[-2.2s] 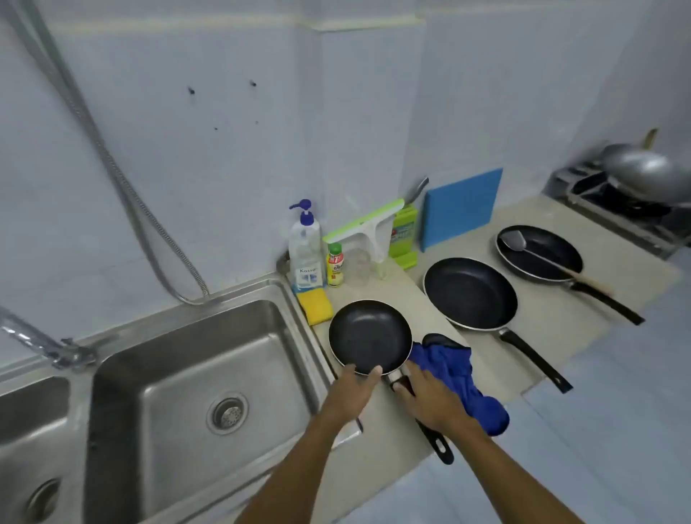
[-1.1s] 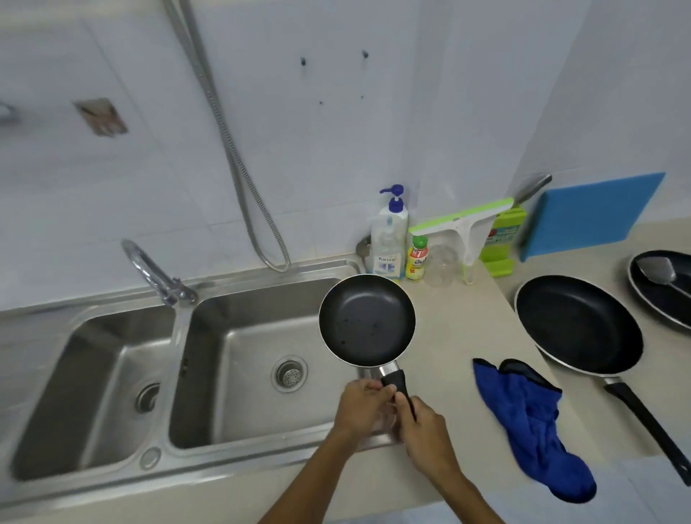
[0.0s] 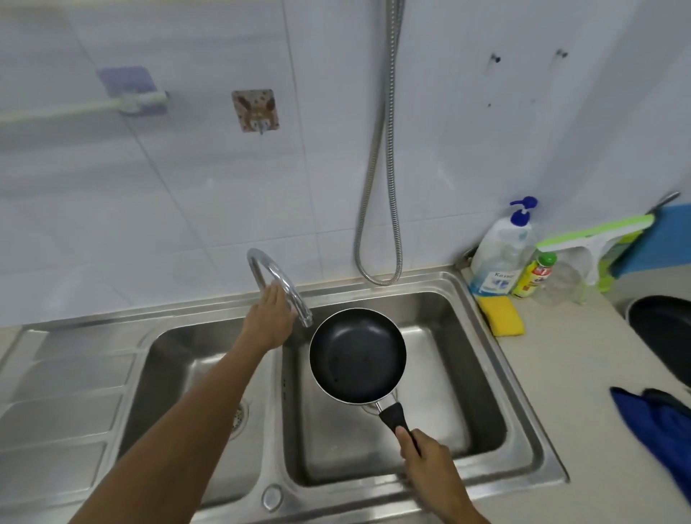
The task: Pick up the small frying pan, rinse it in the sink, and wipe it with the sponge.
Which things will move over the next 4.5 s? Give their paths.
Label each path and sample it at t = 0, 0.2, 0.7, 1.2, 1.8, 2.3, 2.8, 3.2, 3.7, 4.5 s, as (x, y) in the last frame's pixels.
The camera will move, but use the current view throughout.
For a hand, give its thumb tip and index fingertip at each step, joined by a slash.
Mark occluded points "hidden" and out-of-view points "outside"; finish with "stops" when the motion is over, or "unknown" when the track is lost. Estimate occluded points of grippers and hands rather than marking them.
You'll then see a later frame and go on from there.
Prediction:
small black frying pan: (357, 355) (358, 357) (334, 365) (333, 368) (360, 365) (354, 343) (375, 335) (389, 334) (380, 342) (356, 353)
yellow sponge: (501, 316) (501, 316) (501, 316) (501, 316) (501, 316) (501, 316) (501, 316) (494, 307) (405, 312) (362, 386)
left hand: (288, 311)/(276, 292) (286, 315)/(276, 292) (281, 321)/(275, 301) (291, 324)/(271, 298) (309, 350)/(299, 338) (394, 397)/(400, 424) (412, 392)/(414, 417) (421, 391)/(424, 416) (403, 399)/(406, 430) (374, 425)/(370, 451)
right hand: (403, 428)/(410, 459) (398, 425)/(406, 459) (375, 432)/(382, 465) (373, 433)/(380, 468) (394, 432)/(398, 465) (398, 421)/(377, 435) (470, 346)/(478, 362) (487, 323)/(500, 308) (415, 332)/(408, 311) (380, 385)/(371, 380)

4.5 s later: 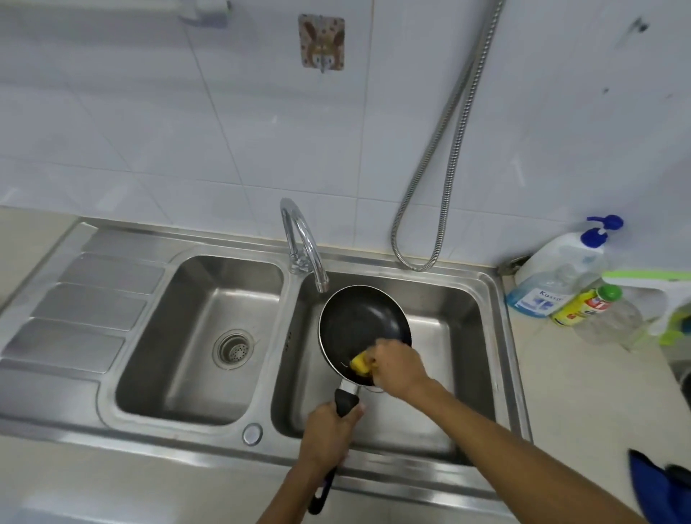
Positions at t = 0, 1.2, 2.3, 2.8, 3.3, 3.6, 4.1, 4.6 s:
small black frying pan: (364, 331) (386, 326) (372, 317) (374, 323) (382, 316) (369, 324) (371, 330) (389, 321)
yellow sponge: (362, 363) (356, 306) (337, 323) (376, 354) (351, 318) (371, 326) (499, 336) (539, 338)
left hand: (362, 405)/(351, 427) (372, 396)/(361, 419) (362, 385)/(355, 408) (357, 385)/(347, 408) (366, 387)/(355, 406) (352, 385)/(345, 394) (355, 387)/(343, 388) (385, 396)/(380, 408)
right hand: (379, 368)/(372, 361) (340, 317)/(359, 305) (331, 332)/(335, 335) (382, 361)/(387, 366) (349, 326)/(367, 345) (369, 320)/(366, 331) (499, 332)/(497, 340) (520, 347)/(542, 338)

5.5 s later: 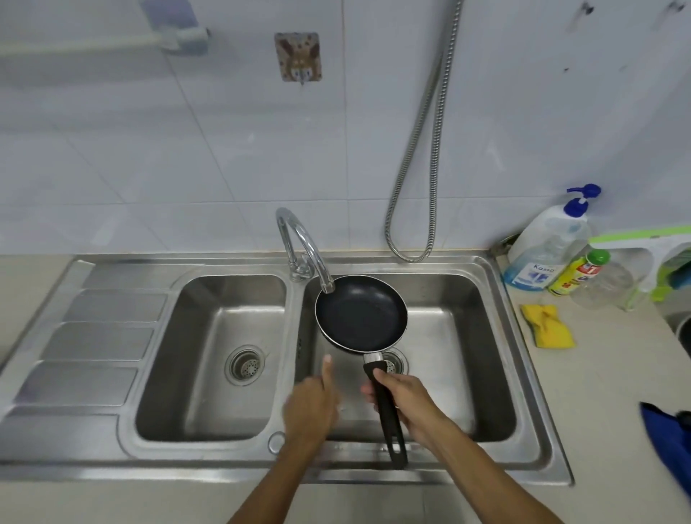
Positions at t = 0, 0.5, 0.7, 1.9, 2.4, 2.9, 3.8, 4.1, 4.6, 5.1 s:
small black frying pan: (361, 313) (356, 329) (348, 325) (348, 332) (369, 337) (367, 330) (358, 318) (345, 324) (348, 326) (340, 322)
left hand: (330, 357)/(335, 400) (310, 282)/(310, 260) (306, 284)/(307, 270) (306, 304)/(311, 284) (299, 305)/(308, 279) (309, 307)/(310, 283) (385, 367)/(377, 405) (371, 372)/(371, 402) (353, 386)/(348, 405) (343, 385)/(334, 402)
right hand: (374, 373)/(367, 384) (376, 392)/(368, 408) (370, 388)/(361, 406) (367, 390)/(357, 409) (393, 394)/(388, 415) (387, 385)/(380, 407) (376, 380)/(357, 398) (369, 387)/(359, 408) (343, 361)/(348, 373) (344, 344)/(343, 339)

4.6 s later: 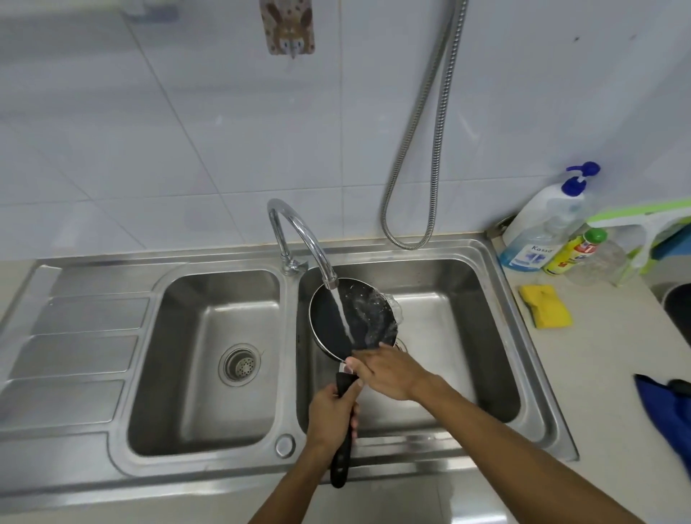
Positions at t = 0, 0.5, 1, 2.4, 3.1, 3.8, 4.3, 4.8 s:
small black frying pan: (352, 321) (343, 318) (342, 321) (348, 342) (362, 326) (363, 317) (452, 342) (478, 362)
blue cloth: (667, 413) (667, 413) (667, 413) (667, 413) (667, 413) (667, 413) (667, 413) outside
left hand: (361, 383)/(357, 403) (351, 383)/(343, 401) (335, 383)/(323, 381) (343, 403)/(335, 419) (350, 386)/(341, 387) (374, 386)/(369, 408) (473, 411)/(461, 438) (504, 427)/(495, 458)
right hand: (349, 358)/(353, 368) (348, 340)/(345, 333) (381, 308)/(382, 304) (292, 258)/(309, 260) (377, 262)/(373, 267) (452, 329)/(445, 326) (611, 408)/(618, 381) (671, 458)/(685, 426)

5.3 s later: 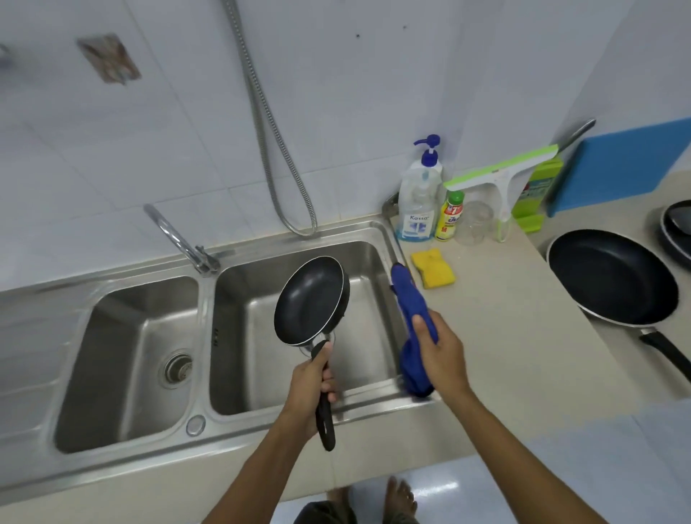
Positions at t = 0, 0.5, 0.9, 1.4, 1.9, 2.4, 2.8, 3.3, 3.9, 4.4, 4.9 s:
small black frying pan: (312, 301) (276, 296) (290, 246) (318, 272) (301, 267) (274, 258) (290, 268) (283, 275) (286, 275) (268, 264) (286, 270)
blue cloth: (413, 330) (299, 274) (307, 258) (317, 240) (327, 269) (293, 273) (308, 253) (296, 318) (308, 305) (260, 300) (316, 260)
left hand: (334, 345)/(328, 366) (291, 350)/(288, 366) (301, 325)/(297, 332) (309, 339)/(302, 335) (296, 337)/(291, 332) (278, 325)/(268, 335) (297, 330)/(294, 337) (286, 341)/(279, 355) (287, 337)/(274, 348) (264, 336)/(262, 338) (281, 334)/(272, 341)
right hand: (418, 318)/(413, 317) (296, 237)/(295, 236) unknown

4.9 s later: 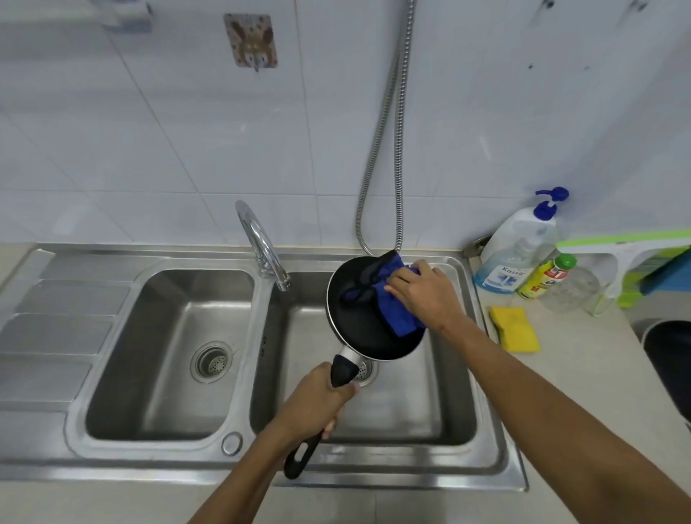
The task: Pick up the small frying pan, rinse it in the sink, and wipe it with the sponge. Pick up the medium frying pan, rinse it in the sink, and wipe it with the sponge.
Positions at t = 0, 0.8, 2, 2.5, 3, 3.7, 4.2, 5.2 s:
small black frying pan: (375, 308) (356, 290) (424, 310) (553, 355) (634, 362) (636, 383) (634, 382) (642, 386)
blue cloth: (393, 294) (386, 341) (529, 494) (508, 492) (508, 479) stops
left hand: (358, 381)/(346, 387) (353, 378)/(350, 385) (444, 406)/(436, 418) (577, 437)/(575, 474) (658, 434)/(676, 471) (665, 456)/(667, 484) (659, 455)/(661, 481) (666, 467)/(630, 468)
right hand: (390, 283)/(397, 284) (381, 317)/(372, 320) (532, 465)/(528, 462) (559, 480)/(536, 471) outside/(649, 508) outside/(650, 486) outside/(660, 493) outside

